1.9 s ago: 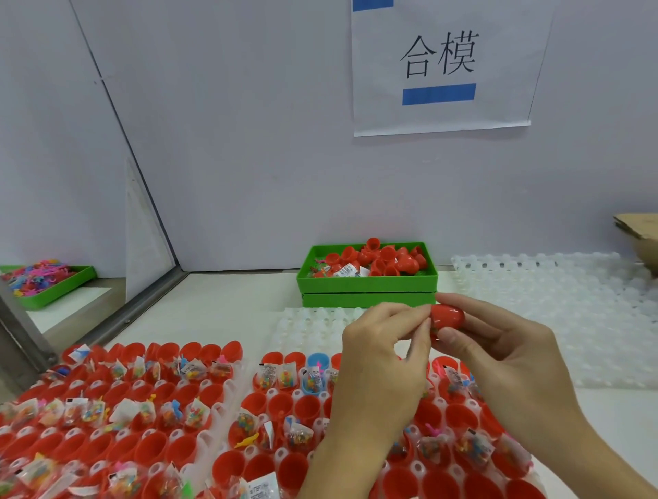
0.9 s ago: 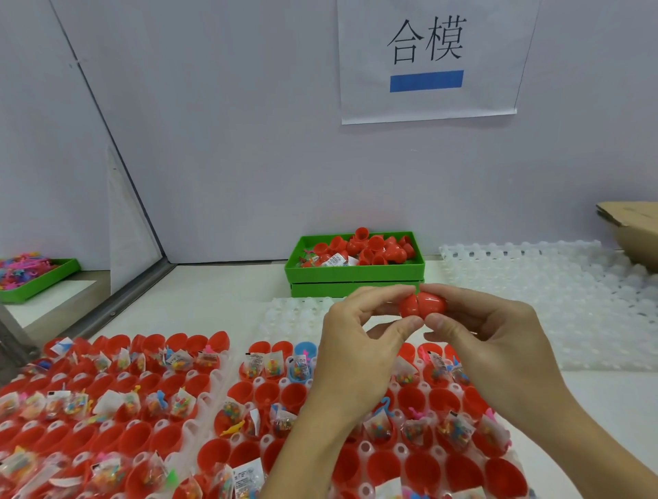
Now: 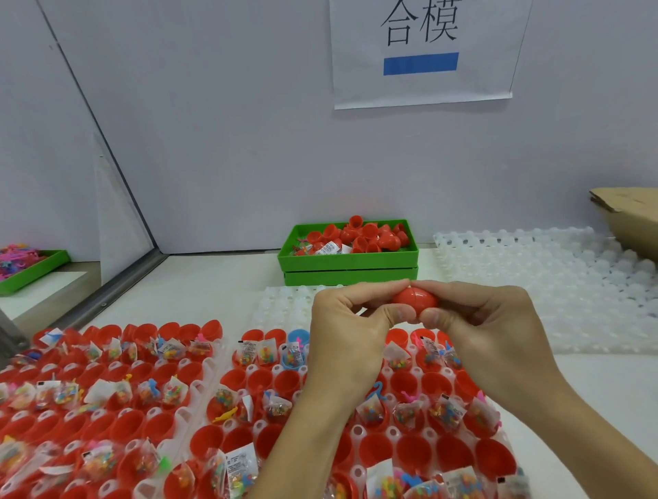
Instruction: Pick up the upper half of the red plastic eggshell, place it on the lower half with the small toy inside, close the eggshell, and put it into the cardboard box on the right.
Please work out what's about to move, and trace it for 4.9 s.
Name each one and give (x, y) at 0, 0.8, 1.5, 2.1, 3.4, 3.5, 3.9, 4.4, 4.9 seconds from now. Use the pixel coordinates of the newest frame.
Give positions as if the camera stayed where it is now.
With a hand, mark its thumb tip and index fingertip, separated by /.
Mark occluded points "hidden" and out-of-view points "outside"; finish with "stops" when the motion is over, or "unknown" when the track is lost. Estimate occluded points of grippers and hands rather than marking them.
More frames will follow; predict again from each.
red plastic eggshell with toy: (414, 300) (421, 306) (415, 311) (413, 304) (372, 293) (373, 300) (397, 313) (404, 307) (407, 304)
left hand: (413, 305)/(418, 280) (421, 315)/(427, 278) (417, 312)/(425, 301) (415, 308)/(422, 283) (401, 310)/(375, 262) (397, 315)/(382, 278) (413, 334)/(402, 263) (406, 328)/(407, 279) (418, 322)/(404, 270)
right hand: (417, 314)/(406, 286) (408, 311)/(399, 287) (410, 313)/(389, 301) (413, 322)/(417, 245) (413, 310)/(387, 296) (406, 311)/(380, 305) (401, 311)/(379, 308) (411, 312)/(386, 291) (412, 303)/(386, 285)

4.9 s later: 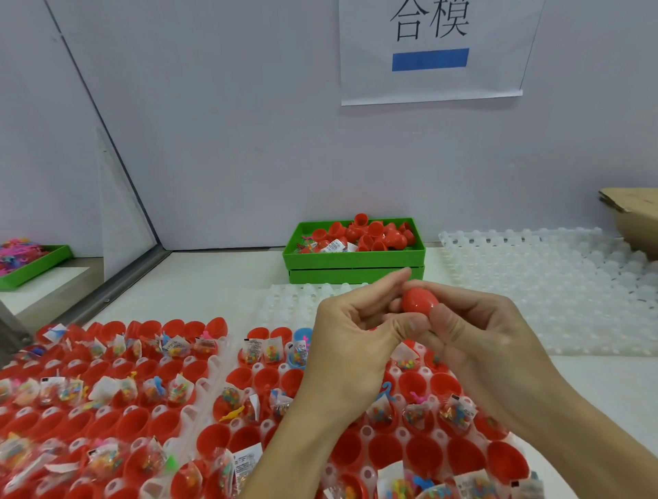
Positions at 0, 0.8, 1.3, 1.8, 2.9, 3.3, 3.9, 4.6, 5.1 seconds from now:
red plastic eggshell with toy: (419, 303) (413, 304) (414, 302) (412, 319) (423, 308) (424, 306) (391, 298) (410, 294) (417, 306)
left hand: (430, 322)/(415, 269) (435, 320)/(420, 294) (421, 312)/(416, 288) (404, 330)/(415, 304) (417, 312)/(410, 285) (412, 318)/(409, 284) (410, 302)/(394, 289) (423, 297)/(418, 270) (420, 317)/(427, 281)
right hand: (426, 303)/(398, 284) (437, 273)/(392, 305) (423, 309)/(412, 290) (415, 329)/(406, 316) (411, 317)/(400, 291) (407, 328)/(401, 292) (413, 321)/(415, 255) (423, 291)/(413, 278) (444, 301)/(420, 295)

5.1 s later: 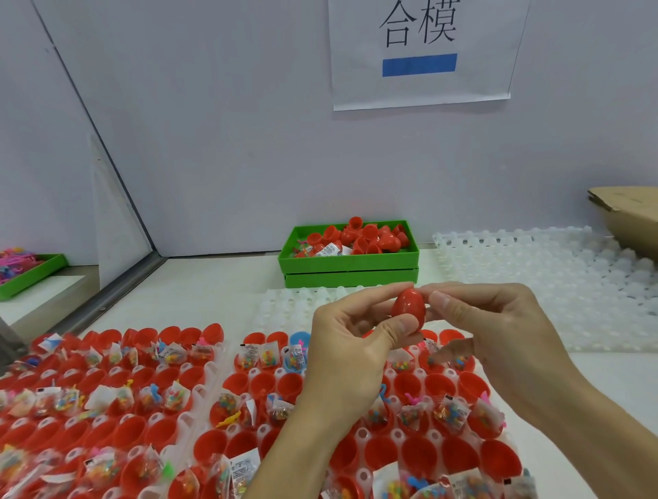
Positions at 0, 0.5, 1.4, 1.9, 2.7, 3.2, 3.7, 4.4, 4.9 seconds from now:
red plastic eggshell with toy: (409, 308) (405, 308) (412, 300) (397, 298) (401, 301) (398, 303) (357, 201) (345, 201) (395, 222)
left hand: (413, 319)/(418, 283) (411, 317)/(415, 285) (410, 299)/(419, 261) (401, 298)/(403, 268) (408, 308)/(395, 270) (388, 312)/(408, 278) (357, 206)/(357, 201) (340, 206)/(339, 188) (313, 232)/(325, 233)
right hand: (435, 302)/(412, 297) (417, 298)/(401, 301) (448, 296)/(408, 274) (415, 300)/(414, 262) (400, 319)/(394, 291) (412, 298)/(404, 290) (359, 193)/(355, 191) (352, 189)/(354, 191) (419, 207)/(412, 186)

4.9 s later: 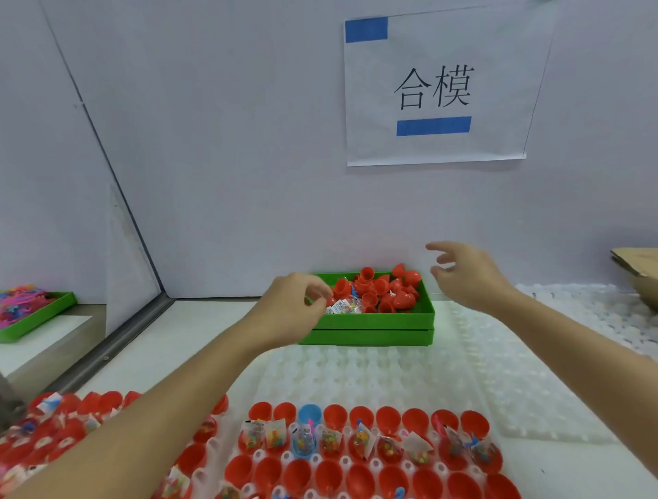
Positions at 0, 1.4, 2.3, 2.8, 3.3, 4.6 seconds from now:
red plastic eggshell with toy: (255, 427) (247, 424) (497, 421) (519, 403) (434, 382) (428, 427)
left hand: (325, 296)/(337, 295) (253, 399)/(266, 405) (496, 381)/(499, 369) (476, 348)/(479, 347) (429, 399)/(422, 376) (424, 437)/(418, 414)
right hand: (435, 267)/(427, 243) (543, 417)/(506, 397) (508, 401)/(491, 380) (544, 392)/(502, 375) (450, 390)/(437, 358) (432, 433)/(428, 413)

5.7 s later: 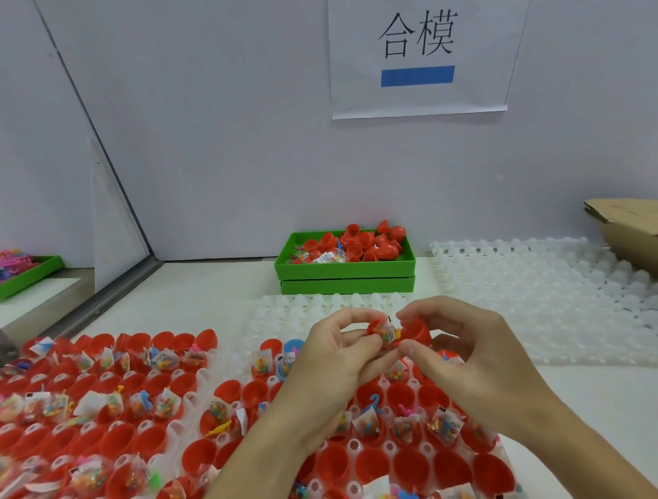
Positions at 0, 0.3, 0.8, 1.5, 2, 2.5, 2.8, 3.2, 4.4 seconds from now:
red plastic eggshell with toy: (398, 331) (399, 334) (400, 335) (402, 326) (401, 328) (411, 321) (411, 323) (405, 324) (412, 320)
left hand: (379, 335)/(390, 319) (383, 336)/(390, 320) (387, 334)/(399, 325) (386, 324)/(385, 319) (395, 325)/(386, 304) (394, 316)/(408, 304) (390, 322)/(412, 321) (397, 322)/(393, 303) (412, 330)/(406, 299)
right hand: (401, 347)/(395, 324) (395, 351)/(392, 333) (399, 349)/(389, 331) (405, 348)/(412, 311) (402, 347)/(401, 304) (412, 342)/(413, 302) (406, 343)/(410, 306) (402, 340)/(406, 307) (412, 345)/(413, 304)

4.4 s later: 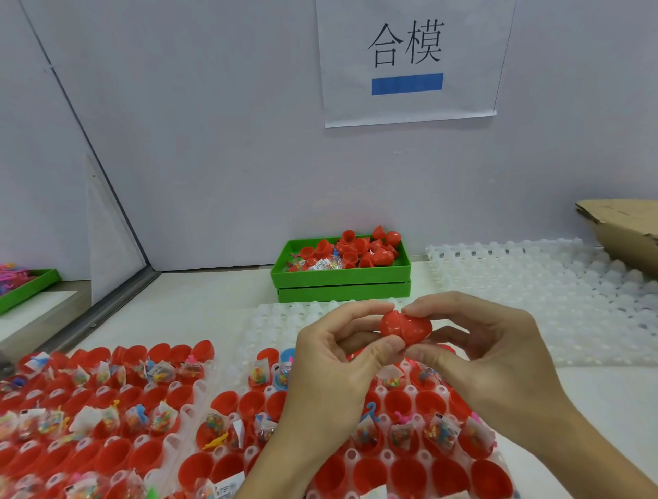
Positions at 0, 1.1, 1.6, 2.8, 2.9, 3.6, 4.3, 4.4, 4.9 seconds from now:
red plastic eggshell with toy: (405, 327) (405, 329) (400, 338) (405, 334) (404, 339) (406, 345) (399, 323) (399, 326) (399, 333)
left hand: (405, 337)/(399, 306) (407, 345)/(409, 312) (388, 349)/(397, 321) (419, 351)/(412, 314) (416, 352)/(416, 321) (430, 378)/(410, 322) (404, 337)/(393, 296) (397, 329)/(394, 299) (404, 342)/(401, 311)
right hand: (405, 352)/(405, 311) (414, 337)/(407, 312) (400, 349)/(402, 330) (409, 339)/(386, 319) (405, 343)/(382, 323) (415, 354)/(391, 281) (412, 342)/(401, 308) (414, 342)/(402, 312) (408, 341)/(404, 317)

